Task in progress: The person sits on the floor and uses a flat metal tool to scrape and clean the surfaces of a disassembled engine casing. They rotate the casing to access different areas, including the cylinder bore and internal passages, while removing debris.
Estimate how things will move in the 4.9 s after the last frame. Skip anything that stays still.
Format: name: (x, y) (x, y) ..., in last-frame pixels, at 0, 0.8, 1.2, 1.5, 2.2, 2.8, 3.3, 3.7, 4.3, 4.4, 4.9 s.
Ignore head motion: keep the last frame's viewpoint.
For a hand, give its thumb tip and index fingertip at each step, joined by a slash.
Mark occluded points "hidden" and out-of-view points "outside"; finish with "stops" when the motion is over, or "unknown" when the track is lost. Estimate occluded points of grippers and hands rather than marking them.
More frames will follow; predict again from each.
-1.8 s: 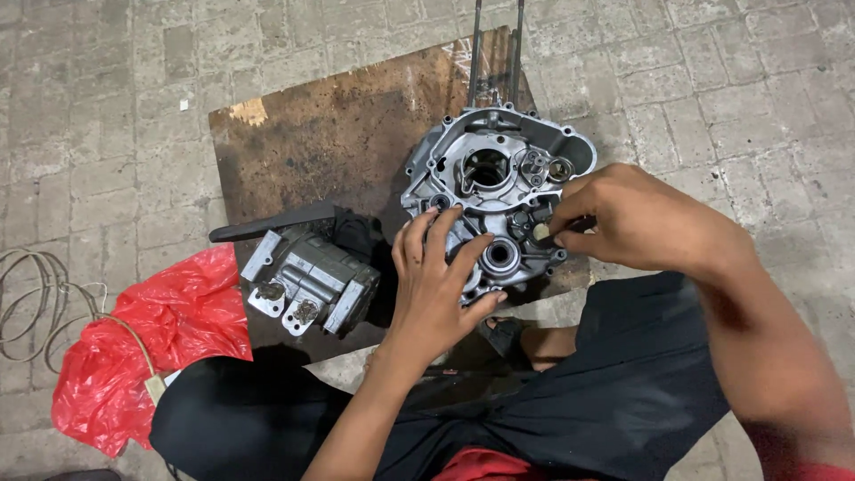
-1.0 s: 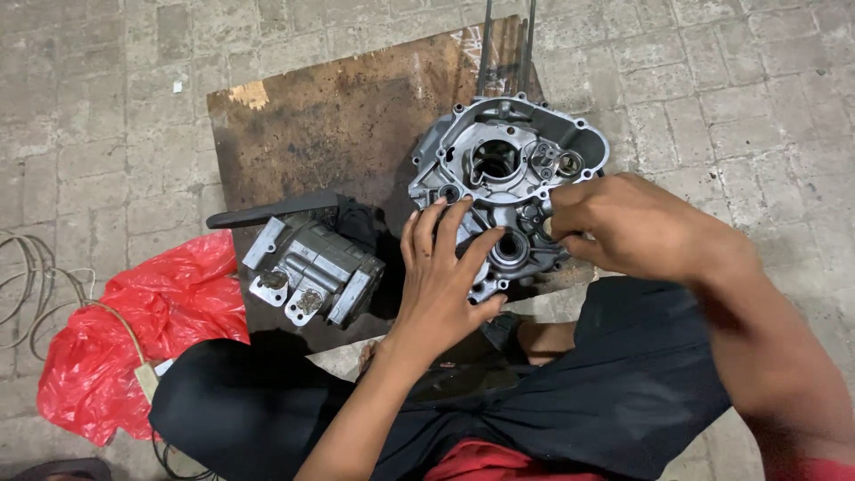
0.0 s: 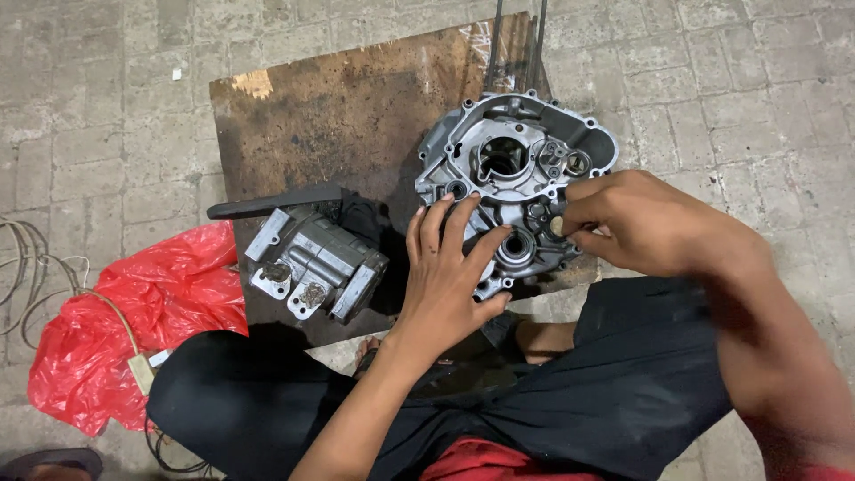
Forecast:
flat metal scraper blade: (585, 231) (594, 231) (589, 230) (590, 231) (586, 234) (584, 233) (586, 236) (584, 233) (555, 240) stops
left hand: (502, 296)/(505, 231) (502, 298)/(505, 233) (503, 298)/(506, 232) (503, 298)/(507, 231) (503, 300)/(506, 231) (503, 299)/(506, 232) (504, 300)/(502, 212) (510, 302)/(487, 206) stops
right hand: (592, 242)/(577, 240) (596, 245)/(588, 245) (594, 244)/(584, 243) (592, 245)/(587, 245) (592, 244)/(577, 242) (587, 243)/(578, 242) (592, 250)/(588, 249) (590, 247)/(575, 243) (554, 249)/(555, 236) (554, 254)/(552, 238) (555, 261)/(553, 245)

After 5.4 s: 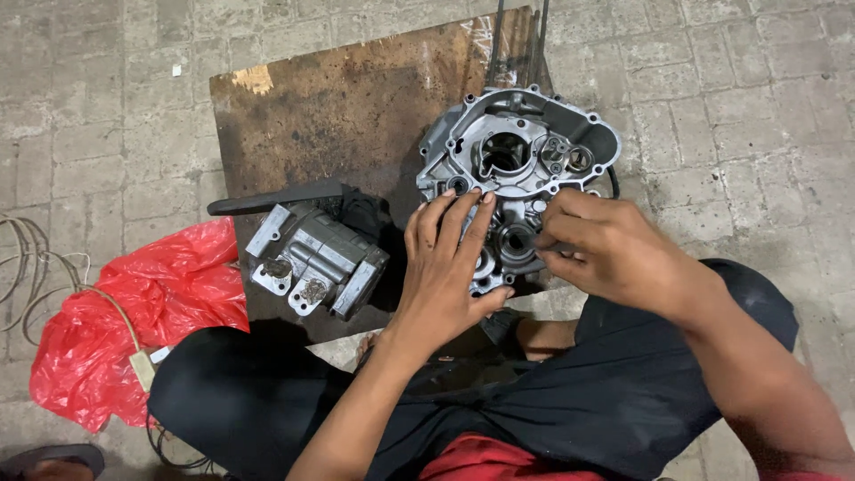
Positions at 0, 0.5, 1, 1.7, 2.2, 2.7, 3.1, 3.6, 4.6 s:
flat metal scraper blade: (558, 249) (561, 245) (562, 238) (560, 233) (566, 234) (564, 221) (551, 232) (531, 241) (521, 243)
left hand: (504, 291)/(491, 199) (507, 291)/(497, 197) (520, 297)/(506, 217) (490, 254)/(484, 260) (478, 245)/(465, 253) (497, 265)/(483, 273) (499, 273)/(485, 272) (505, 275)/(489, 266) (504, 276)/(492, 266)
right hand: (552, 259)/(545, 245) (545, 245)/(550, 256) (555, 248)/(553, 256) (560, 259)/(557, 244) (567, 257)/(549, 232) (564, 235)/(553, 226) (561, 246)/(549, 228) (535, 255)/(554, 265) (528, 253)/(527, 249)

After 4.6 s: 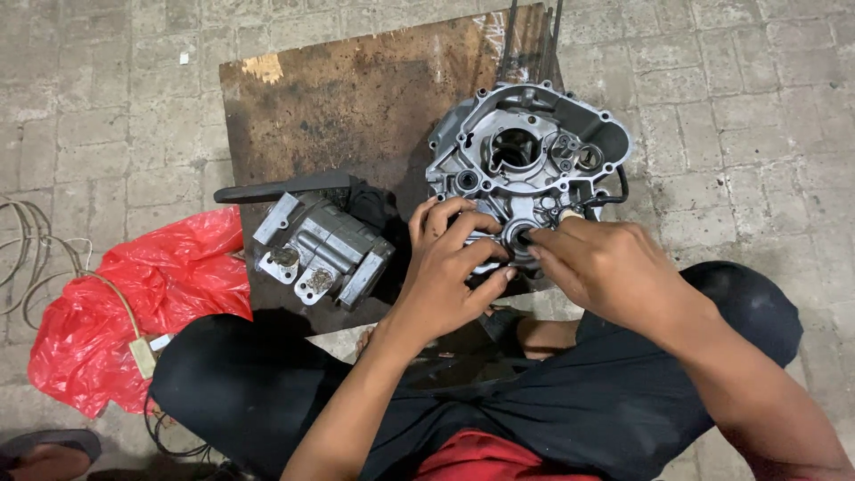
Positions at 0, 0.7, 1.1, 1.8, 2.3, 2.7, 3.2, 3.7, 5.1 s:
flat metal scraper blade: (532, 238) (562, 230) (565, 213) (532, 200) (519, 187) (534, 203) (593, 144) (652, 124) (606, 191)
left hand: (514, 271)/(502, 261) (513, 272)/(501, 260) (516, 269)/(501, 258) (514, 265)/(499, 257) (516, 272)/(503, 255) (525, 272)/(510, 244) (502, 253)/(496, 257) (539, 314)/(535, 292) (517, 288)/(524, 258)
right hand: (540, 248)/(537, 245) (554, 244)/(540, 198) (551, 234)/(549, 213) (527, 233)/(521, 226) (523, 224)/(524, 223) (532, 239)/(517, 226) (573, 182)/(574, 177) (652, 101)/(627, 113) (607, 201)/(600, 183)

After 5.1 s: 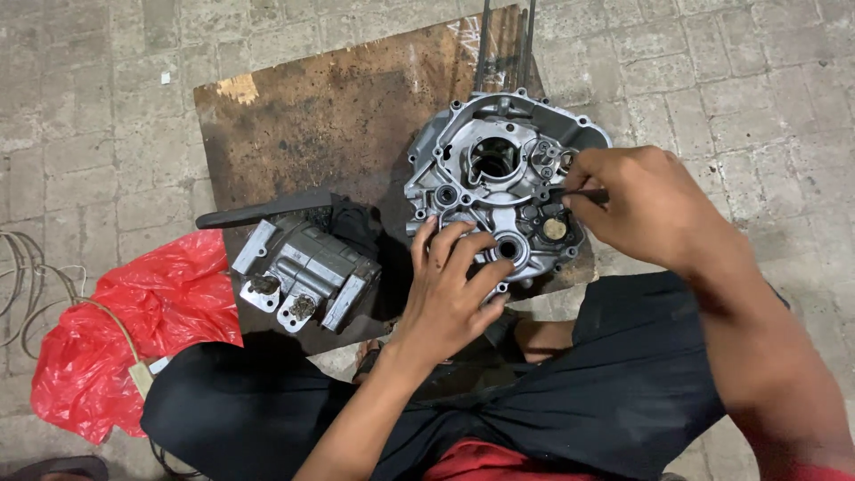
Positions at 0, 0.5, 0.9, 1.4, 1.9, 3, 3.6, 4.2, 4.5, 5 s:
flat metal scraper blade: (585, 195) (588, 193) (563, 192) (553, 194) (541, 209) (534, 217) stops
silver engine crankcase with long studs: (504, 188) (489, 192) stops
left hand: (501, 297)/(506, 266) (467, 304)/(475, 275) (452, 303)/(464, 273) stops
right hand: (587, 205)/(579, 187) (572, 221)/(571, 206) (555, 216)/(539, 206) (543, 215)/(532, 200) (552, 218)/(530, 205) (552, 223)/(531, 215) (557, 220)/(529, 211) (557, 224)/(530, 212) (558, 227)/(534, 223) (561, 221)/(529, 214)

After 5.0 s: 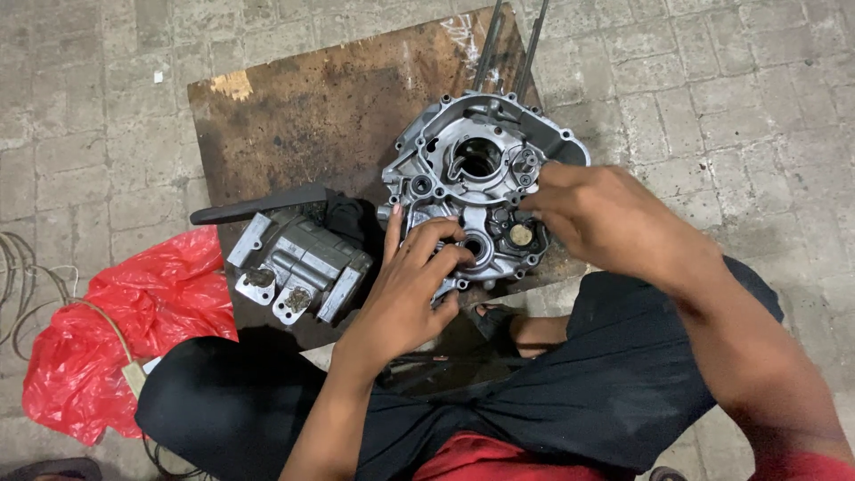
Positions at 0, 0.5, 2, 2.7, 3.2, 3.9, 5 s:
flat metal scraper blade: (532, 208) (593, 193) (573, 182) (557, 195) (547, 202) (549, 202) (539, 206)
right hand: (560, 215)/(527, 208) (581, 211)/(560, 191) (556, 193)/(543, 179) (553, 202)/(538, 191) (551, 202)/(539, 197) (547, 206)/(539, 199) (544, 211)/(539, 206)

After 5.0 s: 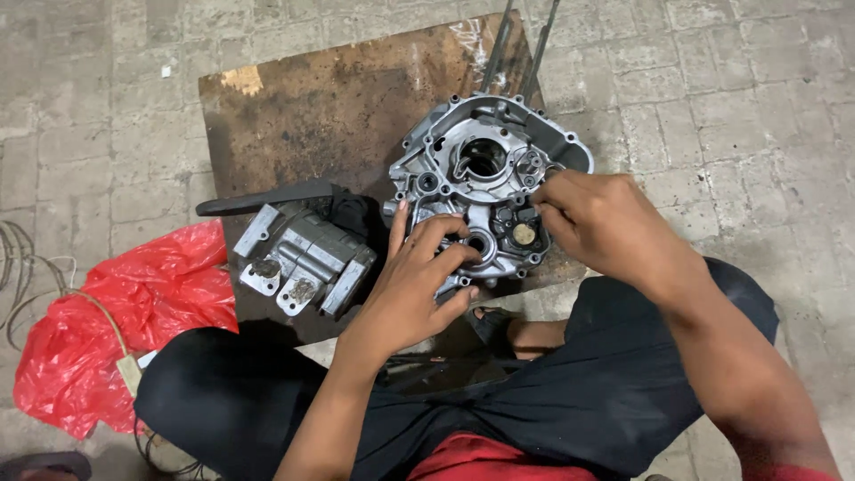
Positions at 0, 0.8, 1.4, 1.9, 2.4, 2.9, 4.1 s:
flat metal scraper blade: (545, 204) (551, 199) (514, 224) (531, 207) stops
left hand: (471, 291)/(472, 262) (462, 266)/(451, 264) (462, 255)/(449, 261) (464, 259)/(449, 261) stops
right hand: (550, 210)/(545, 204) (538, 208)/(531, 194) (517, 221)/(519, 225) (529, 220)/(513, 198) (525, 227)/(519, 219) stops

